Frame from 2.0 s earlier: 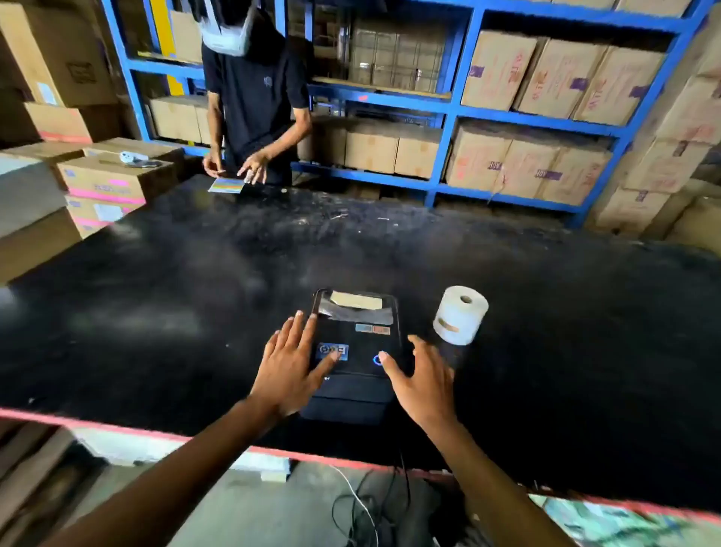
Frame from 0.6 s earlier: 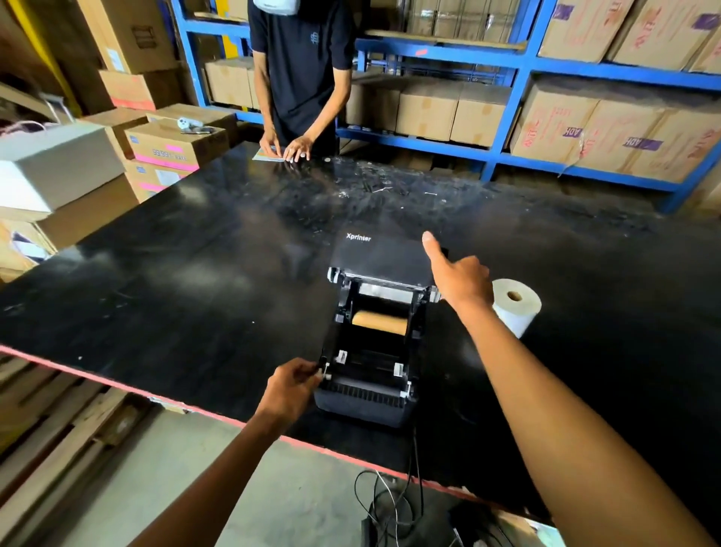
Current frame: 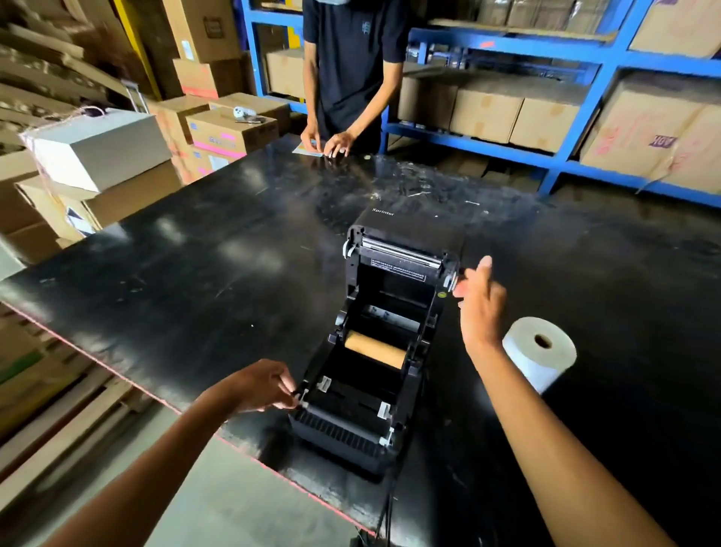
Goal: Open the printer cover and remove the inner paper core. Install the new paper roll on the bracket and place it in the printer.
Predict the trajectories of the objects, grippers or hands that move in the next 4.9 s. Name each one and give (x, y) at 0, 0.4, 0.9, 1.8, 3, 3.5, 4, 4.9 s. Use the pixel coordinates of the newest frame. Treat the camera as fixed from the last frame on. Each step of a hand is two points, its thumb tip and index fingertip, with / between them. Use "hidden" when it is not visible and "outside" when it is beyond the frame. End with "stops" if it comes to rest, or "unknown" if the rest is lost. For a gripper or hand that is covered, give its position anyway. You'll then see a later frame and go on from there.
white paper roll: (537, 354) (537, 354) (537, 354) (537, 354) (537, 354) (529, 346) (551, 383) (566, 385)
brown cardboard core: (375, 350) (375, 347) (408, 323) (553, 456) (520, 438) stops
black roll spindle: hidden (376, 349) (413, 328) (552, 457) (512, 461) stops
black spindle end plate: hidden hidden (384, 300) (493, 411) hidden (495, 402) hidden hidden
strip of brown tape: (508, 369) (508, 369) (508, 369) (508, 369) (508, 369) (527, 372) (551, 376) (588, 394)
left hand: (290, 403)/(293, 396) (347, 346)/(344, 330) (381, 311)/(388, 295) (488, 411)/(495, 412) (503, 416)/(503, 410) (495, 343)/(500, 360) (519, 340)/(527, 376) (570, 365)/(564, 383)
right hand: (488, 262)/(453, 286) (393, 366)/(407, 356) (441, 347)/(430, 337) (592, 475)/(588, 462) (554, 456)/(574, 442) (510, 360)/(538, 340) (578, 389)/(572, 391) (596, 390)/(609, 368)

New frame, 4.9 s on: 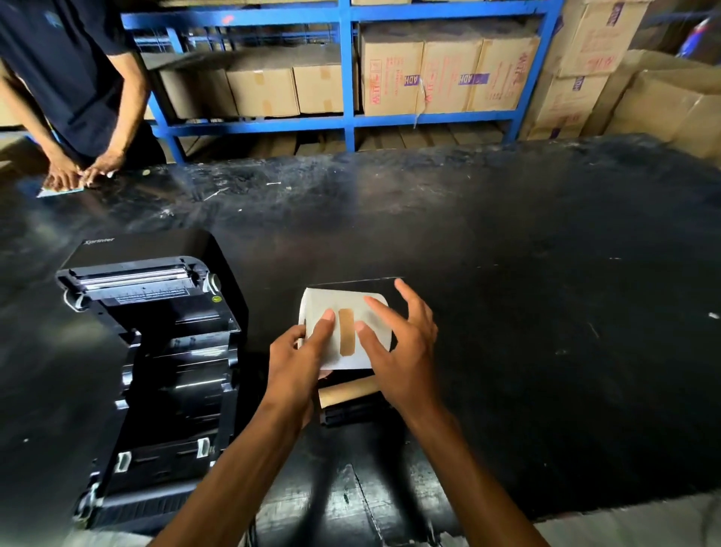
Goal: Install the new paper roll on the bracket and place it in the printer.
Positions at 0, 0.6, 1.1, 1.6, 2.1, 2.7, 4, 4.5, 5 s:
white paper roll: (344, 328) (354, 352) (335, 371) (316, 375) (298, 353) (304, 332) (407, 325) (396, 338) (391, 342)
black roll spindle: (355, 413) (355, 413) (355, 413) (361, 411) (389, 326) (373, 318) (365, 304) (355, 319) (347, 327)
black spindle end plate: (327, 367) (327, 367) (327, 367) (327, 367) (327, 367) (327, 367) (327, 367) (324, 364) (326, 323)
strip of brown tape: (347, 332) (410, 358) (432, 416) stops
left hand: (333, 311)/(340, 328) (339, 327)/(345, 348) (311, 352)/(322, 365) (291, 356)/(300, 368) (264, 345)/(281, 348) (270, 326)/(287, 322) (326, 352)/(324, 344) (328, 376)/(323, 353) (327, 344)/(330, 335)
right hand: (359, 322)/(366, 297) (411, 337)/(411, 339) (427, 406)/(434, 398) (381, 397)/(397, 400) (421, 322)/(431, 321) (388, 311)/(396, 292) (435, 310)/(418, 309) (424, 319)/(411, 320) (418, 322)/(405, 320)

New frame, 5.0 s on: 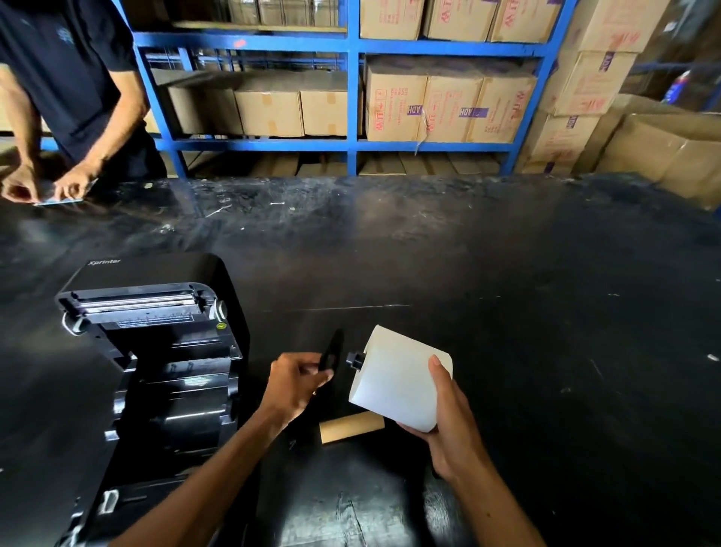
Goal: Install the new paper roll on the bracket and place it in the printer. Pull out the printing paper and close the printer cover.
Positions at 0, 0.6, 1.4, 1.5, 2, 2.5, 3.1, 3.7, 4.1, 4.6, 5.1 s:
white paper roll: (400, 378) (338, 384) (109, 421) (108, 421) (142, 414) (163, 419) (166, 421) (162, 421) (152, 424) (163, 421) (154, 425)
black spindle end plate: (331, 354) (288, 379) hidden hidden hidden hidden hidden hidden hidden hidden hidden
left hand: (331, 376)/(335, 366) (285, 400)/(298, 364) (55, 426)/(93, 416) (56, 426)/(94, 420) (116, 425)/(124, 414) (129, 443)/(130, 413) (133, 442)/(136, 418) (130, 448)/(115, 466) (128, 450)/(105, 466) (132, 433)/(143, 403) (115, 468)/(132, 450)
right hand: (429, 360)/(415, 355) (360, 360)/(356, 346) (129, 406)/(169, 358) (126, 403)/(171, 354) (148, 414)/(189, 359) (171, 427)/(204, 379) (174, 428)/(207, 382) (197, 444)/(201, 459) (179, 430)/(185, 456) (181, 426)/(187, 393) (182, 445)/(184, 437)

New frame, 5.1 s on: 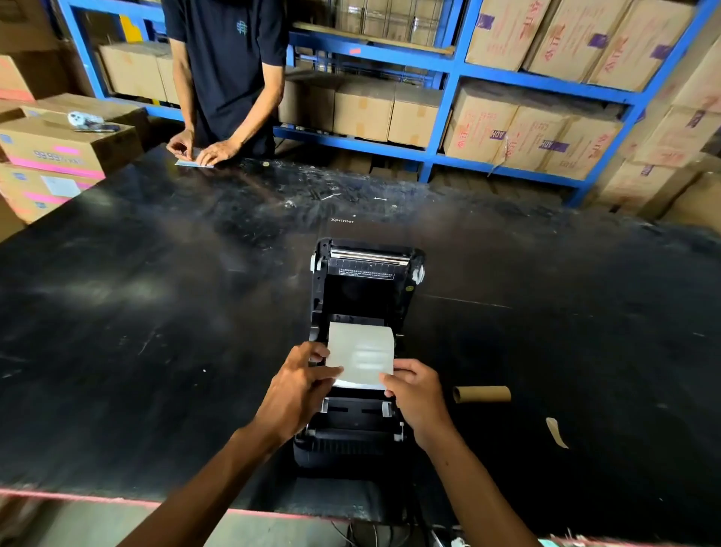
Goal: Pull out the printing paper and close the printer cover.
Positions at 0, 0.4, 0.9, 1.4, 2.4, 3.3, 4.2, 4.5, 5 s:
left hand: (331, 380)/(342, 370) (322, 381)/(315, 364) (322, 382)/(316, 374) (322, 389)/(321, 379) (319, 387)/(324, 378) (322, 391)/(322, 373) (327, 388)/(324, 372) (329, 389)/(324, 371) (335, 425)/(334, 407)
right hand: (382, 374)/(383, 367) (384, 385)/(386, 382) (385, 392)/(384, 392) (390, 391)/(394, 375) (387, 395)/(399, 350) (388, 389)/(400, 348) (369, 417)/(368, 411) (369, 412)/(376, 423) (369, 425)/(369, 429)

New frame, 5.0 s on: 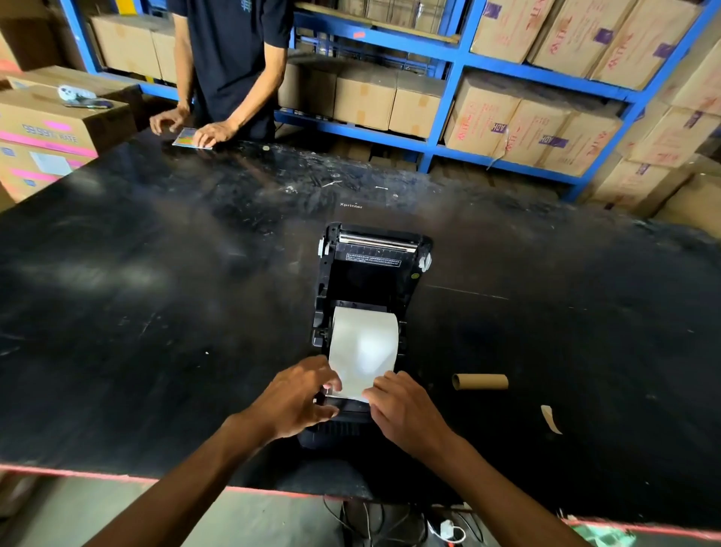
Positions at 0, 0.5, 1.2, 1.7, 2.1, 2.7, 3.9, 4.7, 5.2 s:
black label printer cover: (375, 252) (375, 252) (375, 252) (370, 249) (373, 254) (364, 354) stops
white paper roll: (364, 343) (363, 356) (365, 364) (361, 464) stops
left hand: (340, 407)/(338, 390) (341, 433)/(335, 434) (329, 497)/(320, 494) (283, 383)/(302, 415) (283, 383)/(302, 415) (280, 371)/(278, 386) (300, 381)/(306, 404) stops
right hand: (373, 408)/(372, 411) (383, 446)/(379, 443) (370, 497)/(384, 505) (394, 249)/(403, 219) (414, 255)/(409, 259) (377, 414)/(401, 356) (404, 391)/(393, 383) stops

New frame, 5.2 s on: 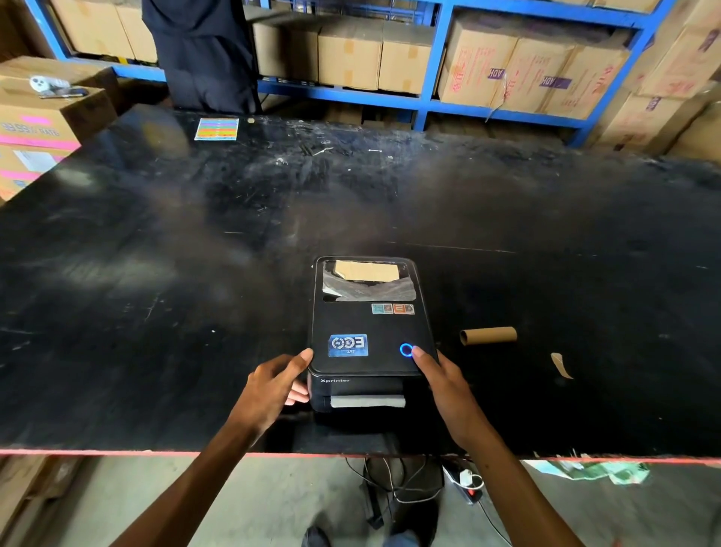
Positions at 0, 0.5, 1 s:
left hand: (303, 349)/(313, 370) (304, 347)/(314, 368) (288, 349)/(307, 374)

